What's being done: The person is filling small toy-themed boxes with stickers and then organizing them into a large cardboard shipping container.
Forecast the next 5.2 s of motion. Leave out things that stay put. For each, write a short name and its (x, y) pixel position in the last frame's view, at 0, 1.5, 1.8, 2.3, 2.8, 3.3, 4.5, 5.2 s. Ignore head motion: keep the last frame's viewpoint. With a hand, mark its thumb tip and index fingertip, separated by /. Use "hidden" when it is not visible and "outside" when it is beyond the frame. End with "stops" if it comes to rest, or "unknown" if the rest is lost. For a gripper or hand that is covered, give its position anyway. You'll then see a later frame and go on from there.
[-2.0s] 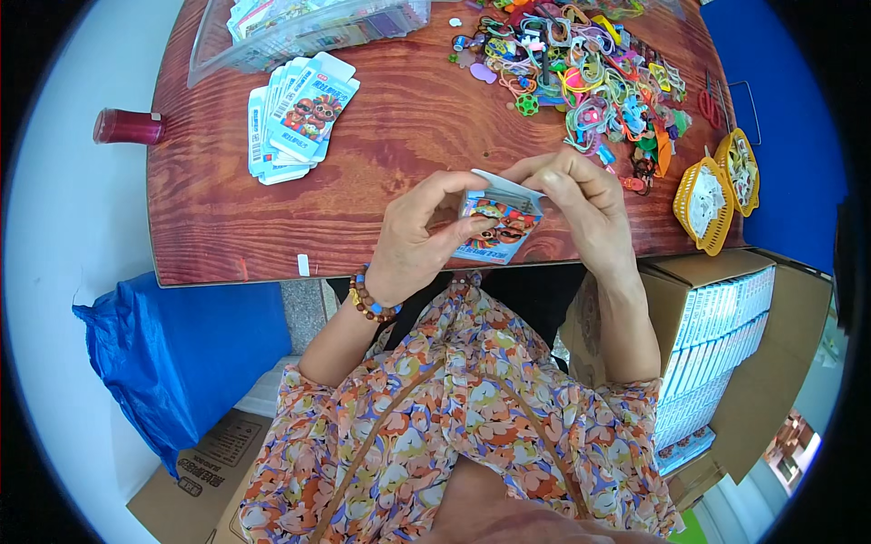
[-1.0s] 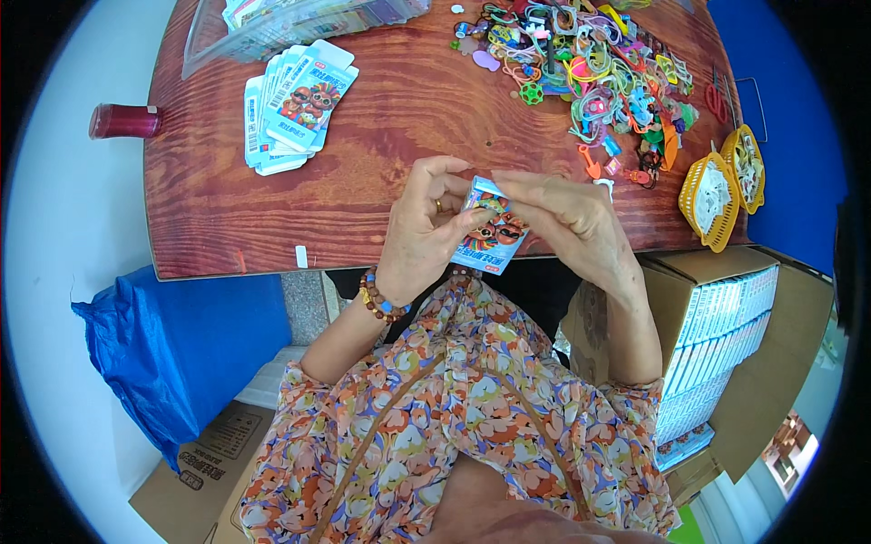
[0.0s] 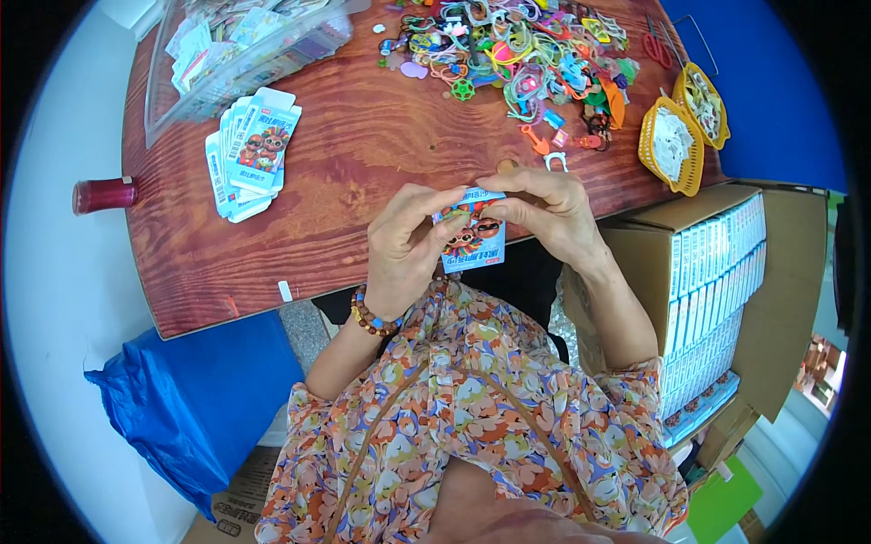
light blue cartoon box: (471, 231) (764, 283) (758, 282) (757, 253) (752, 246) hidden hidden hidden
light blue cartoon box: (264, 141) (264, 141) (264, 141) (264, 141) (264, 141) (264, 141) (267, 147) (418, 144)
left hand: (460, 224)/(463, 191) (735, 248)/(749, 234) (749, 273)/(761, 252) (742, 278)/(752, 253) (725, 292)/(746, 267) (692, 321)/(720, 295) (254, 164)/(231, 161) (433, 187)/(378, 124)
right hand: (493, 208)/(480, 185) (761, 293)/(767, 293) (754, 296)/(763, 289) (755, 262)/(763, 256) (750, 260)/(747, 247) (751, 255)/(751, 249) (472, 99)/(459, 80) (437, 105)/(424, 104)

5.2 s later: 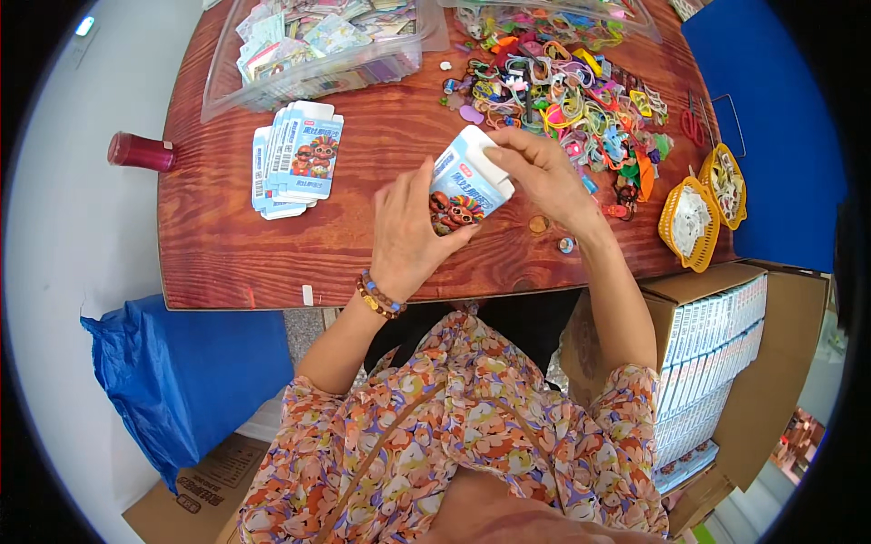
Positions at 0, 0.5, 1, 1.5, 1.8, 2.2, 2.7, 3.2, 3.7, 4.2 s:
light blue cartoon box: (465, 188) (472, 185) (490, 209) (487, 235) (486, 239) (488, 251) (485, 253) (491, 253) (491, 258) (512, 229)
left hand: (469, 229)/(433, 161) (481, 209)/(453, 178) (469, 217)/(467, 192) (477, 239)/(473, 190) (475, 242)/(472, 198) (478, 251)/(470, 198) (477, 254)/(464, 192) (481, 248)/(486, 195) (480, 253)/(487, 210) (460, 228)/(449, 172)
right hand: (490, 157)/(477, 152) (496, 195)/(515, 161) (520, 201)/(520, 169) (513, 217)/(510, 197) (526, 198)/(514, 191) (520, 216)/(504, 200) (520, 221)/(503, 205) (511, 233)/(505, 209) (519, 241)/(510, 220) (537, 204)/(526, 191)

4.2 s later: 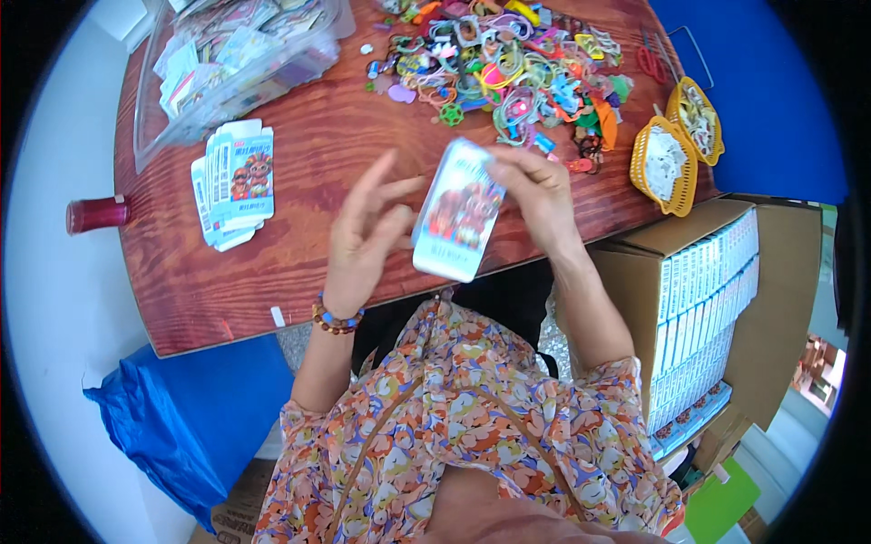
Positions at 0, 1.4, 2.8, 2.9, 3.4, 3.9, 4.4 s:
light blue cartoon box: (460, 209) (346, 199) (414, 167) (418, 162) (410, 173) (414, 182) (456, 195)
small round blue toy: (529, 212) (529, 212) (529, 212) (529, 212) (529, 212) (547, 201) (562, 192)
blue sticker packet: hidden hidden (426, 149) (430, 144) (412, 163) (418, 172) hidden
left hand: (407, 217)/(386, 159) (377, 226)/(314, 180) (423, 196)/(376, 130) (425, 193)/(380, 129) (427, 208)/(382, 146) (431, 219)/(389, 154) (450, 231)/(429, 163)
right hand: (487, 174)/(473, 162) (297, 29)/(297, 21) (442, 132)/(453, 133) (445, 131)/(449, 122) (553, 185)/(556, 180) (555, 203)/(564, 193) (554, 191)/(561, 186)

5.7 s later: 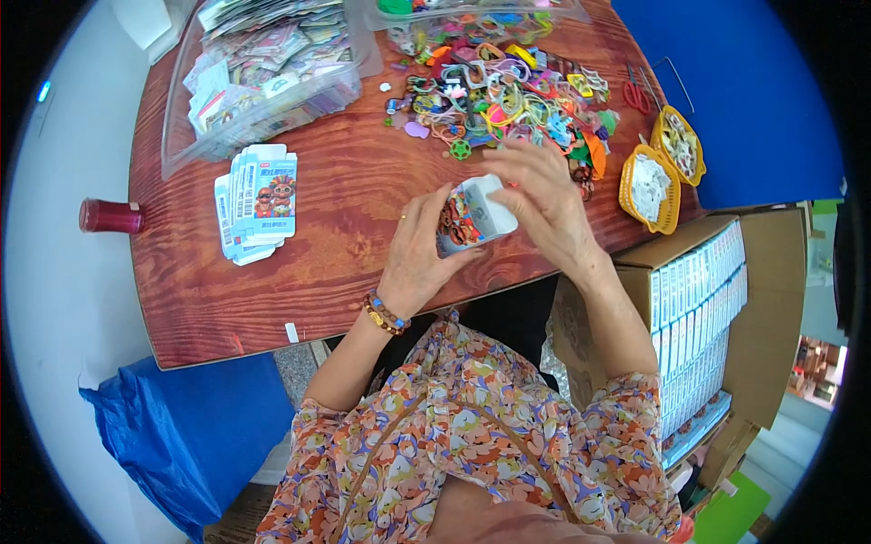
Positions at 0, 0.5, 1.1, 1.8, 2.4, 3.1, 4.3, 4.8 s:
light blue cartoon box: (471, 215) (464, 223) (464, 219) (476, 220) (503, 208) (498, 205) (455, 210) (456, 207)
small white sachet: hidden hidden hidden (636, 170) (528, 191) hidden hidden hidden
left hand: (478, 254)/(449, 186) (471, 258)/(449, 198) (472, 256)/(448, 195) (480, 257)/(461, 193) (504, 238)/(490, 176) (498, 233)/(485, 173) (465, 242)/(437, 185) (469, 240)/(443, 184)
right hand: (492, 199)/(485, 173) (639, 181)/(641, 181) (632, 172)/(633, 168) (632, 173)/(631, 172) (536, 193)/(528, 181) (527, 191)/(520, 183) (666, 155)/(673, 155) (679, 140)/(682, 140)

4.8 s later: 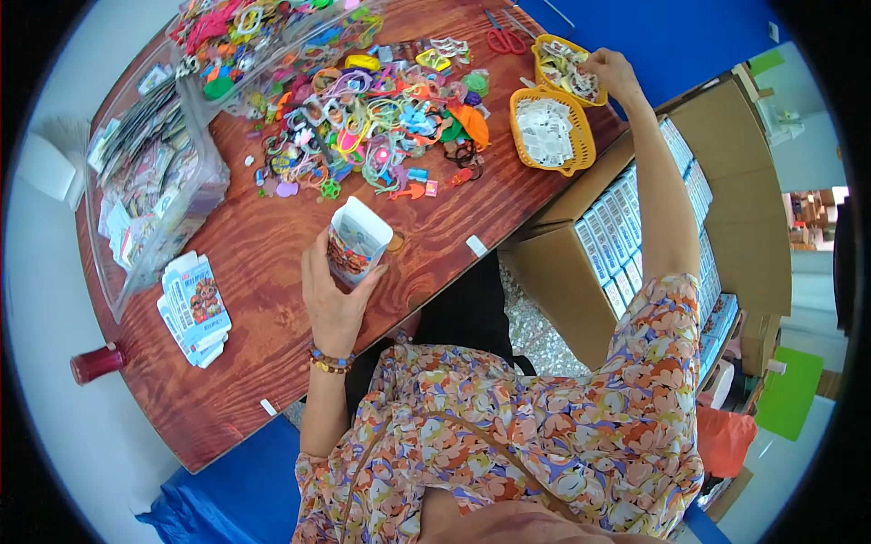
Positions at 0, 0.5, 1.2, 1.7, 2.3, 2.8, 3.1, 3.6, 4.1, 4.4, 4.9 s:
light blue cartoon box: (355, 242) (354, 245) (323, 230) (347, 259) (356, 281) (369, 289) (374, 291) (384, 296) (396, 300) (403, 282) (737, 222)
small yellowish printed sachet: (581, 60) (362, 199) hidden hidden hidden hidden hidden hidden hidden hidden hidden
left hand: (382, 266)/(333, 227) (382, 259)/(318, 224) (362, 243)/(296, 225) (344, 277)/(304, 242) (357, 286)/(334, 259) (365, 291)/(333, 260) (369, 293)/(334, 259) (377, 290)/(349, 249) (387, 295)/(377, 264) (389, 287)/(367, 245) (514, 248)/(522, 209)
right hand: (583, 67)/(587, 66) (344, 210)/(350, 205) (350, 247)/(337, 218) (368, 254)/(351, 231) (369, 261)/(361, 240) (376, 258)/(357, 249) (384, 258)/(366, 251) (395, 279)/(369, 258) (414, 280)/(395, 262) (429, 295)/(418, 256) (739, 223)/(736, 215)

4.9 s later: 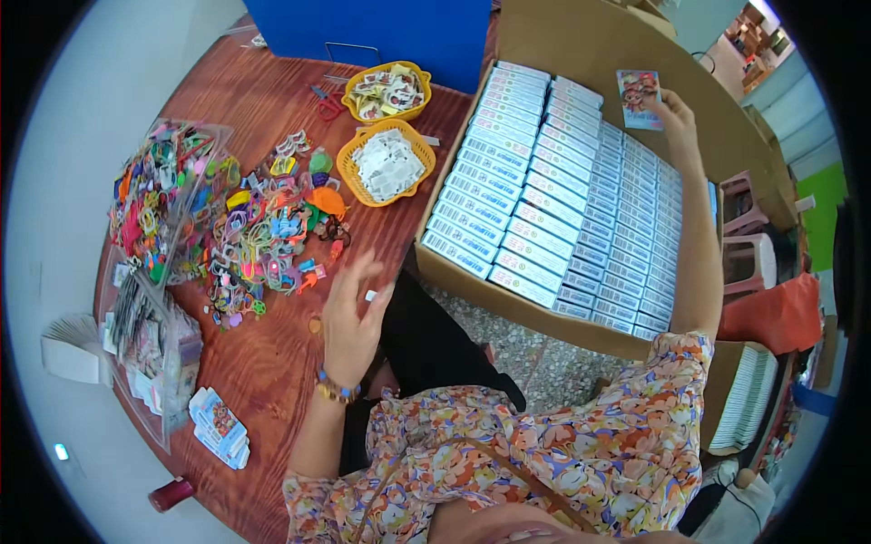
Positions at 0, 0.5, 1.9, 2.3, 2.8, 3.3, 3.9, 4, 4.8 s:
light blue cartoon box: (640, 99) (607, 119) (560, 85) (569, 84) (569, 84) (569, 84) (569, 84) (569, 84) hidden
left hand: (385, 290)/(371, 255) (542, 128)/(534, 96) (575, 160)/(560, 114) (559, 161)/(542, 115) (529, 173)/(518, 128) (452, 248)/(431, 194) (423, 302)/(398, 252) (397, 318)/(369, 275) (239, 421)/(218, 438)
right hand: (646, 98)/(641, 92) (614, 113)/(596, 101) (565, 91)/(558, 81) (598, 105)/(601, 97) (604, 103)/(583, 99) (595, 167)/(591, 164) (579, 192)/(601, 177) (545, 204)/(592, 151) (317, 369)/(307, 368)

